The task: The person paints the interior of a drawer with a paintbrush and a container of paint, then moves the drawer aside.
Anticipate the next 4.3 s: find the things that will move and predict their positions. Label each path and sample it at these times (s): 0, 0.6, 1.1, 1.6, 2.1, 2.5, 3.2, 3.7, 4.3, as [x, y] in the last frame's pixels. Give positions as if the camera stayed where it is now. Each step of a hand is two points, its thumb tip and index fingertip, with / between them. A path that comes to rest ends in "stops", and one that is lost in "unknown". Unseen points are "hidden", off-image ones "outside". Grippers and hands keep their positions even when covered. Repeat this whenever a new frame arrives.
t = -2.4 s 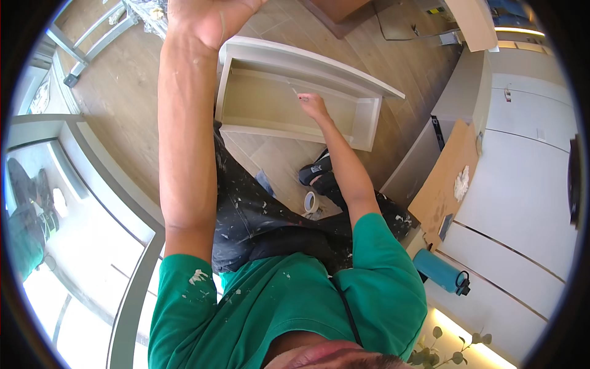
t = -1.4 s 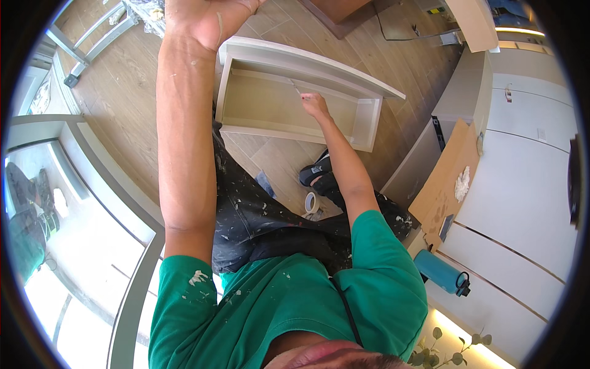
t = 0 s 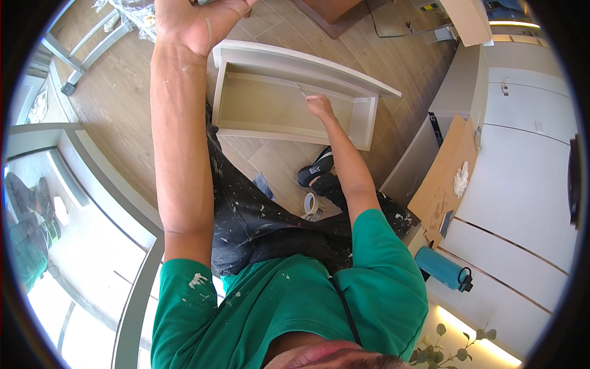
thin paintbrush: [303, 93] [307, 94] [309, 103] [308, 103] [295, 99] [293, 98] [292, 95] stops
right hand: [310, 102]/[305, 98] [311, 102]/[308, 100] [316, 117]/[314, 111] [316, 120]/[315, 111] [303, 115]/[301, 106] [298, 110]/[296, 102] [299, 107]/[295, 99] stops

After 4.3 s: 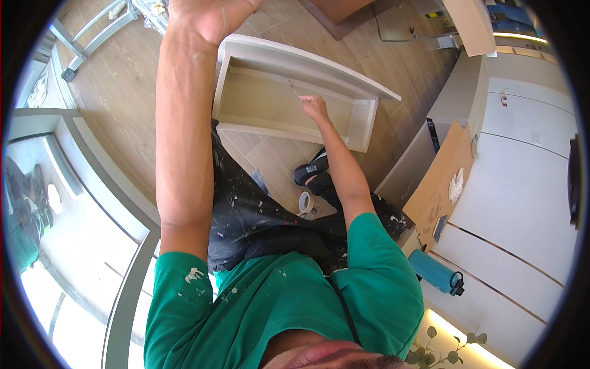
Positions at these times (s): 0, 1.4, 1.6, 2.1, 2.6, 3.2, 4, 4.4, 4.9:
thin paintbrush: [296, 91] [304, 93] [303, 92] [307, 93] [310, 94] [315, 97] [294, 93] [297, 92] [305, 93]
right hand: [301, 103]/[300, 97] [309, 104]/[307, 99] [310, 104]/[307, 99] [314, 104]/[310, 99] [317, 104]/[313, 100] [321, 105]/[317, 101] [299, 102]/[297, 98] [304, 103]/[301, 98] [310, 104]/[307, 99]

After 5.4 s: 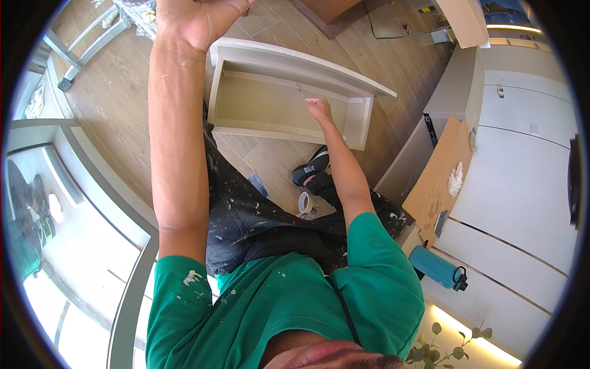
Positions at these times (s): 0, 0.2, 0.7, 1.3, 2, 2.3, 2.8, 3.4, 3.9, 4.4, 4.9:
thin paintbrush: [302, 94] [303, 95] [302, 94] [298, 94] [324, 105] [394, 117] [415, 121] [417, 124] [431, 120] stops
small paint container: hidden hidden hidden hidden outside outside [361, 93] [362, 93] [359, 84] [354, 70] [346, 62]
right hand: [308, 104]/[306, 99] [309, 104]/[307, 100] [305, 104]/[303, 100] [301, 103]/[300, 98] [336, 121]/[332, 114] [417, 162]/[412, 145] [452, 163]/[441, 145] [458, 169]/[446, 148] [469, 169]/[460, 148] [470, 168]/[461, 146] [466, 171]/[458, 150]

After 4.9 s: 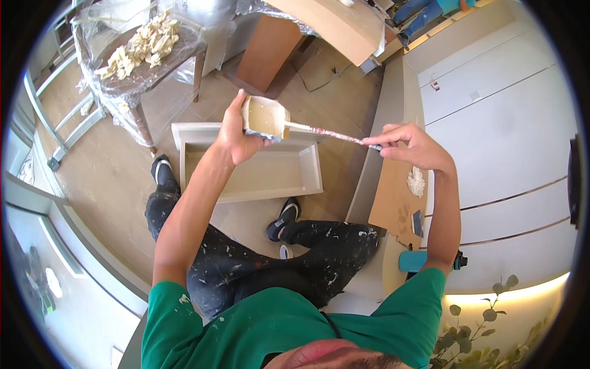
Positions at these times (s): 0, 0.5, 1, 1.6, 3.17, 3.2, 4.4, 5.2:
thin paintbrush: [333, 134] [317, 138] [243, 179] [235, 178] [224, 164] [225, 164] [234, 161] [228, 164]
small paint container: [265, 118] [208, 90] [169, 89] [153, 82] [112, 109] [113, 109] [111, 102] [112, 101]
left hand: [243, 93]/[273, 100] [180, 76]/[211, 70] [138, 83]/[167, 69] [123, 84]/[149, 66] [91, 95]/[112, 65] [91, 94]/[113, 64] [90, 97]/[109, 68] [89, 97]/[109, 69]
right hand: [384, 155]/[367, 142] [349, 164]/[340, 152] [260, 192]/[253, 186] [252, 190]/[246, 183] [230, 172]/[229, 166] [230, 172]/[228, 166] [240, 169]/[240, 166] [234, 169]/[232, 166]

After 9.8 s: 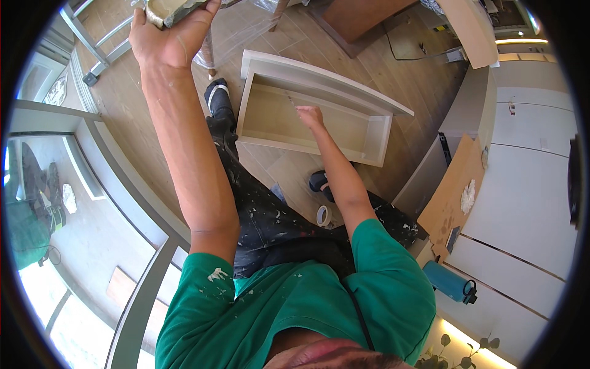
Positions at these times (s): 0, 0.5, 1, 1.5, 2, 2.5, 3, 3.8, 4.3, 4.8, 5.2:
thin paintbrush: [293, 102] [296, 102] [299, 103] [304, 104] [306, 106] [311, 107] [302, 107] [290, 105] [294, 107] [296, 104] [297, 103]
right hand: [298, 110]/[297, 109] [300, 112]/[299, 109] [304, 113]/[303, 109] [309, 113]/[308, 110] [312, 114]/[310, 111] [314, 113]/[313, 112] [303, 115]/[302, 111] [294, 114]/[293, 109] [298, 115]/[298, 110] stops

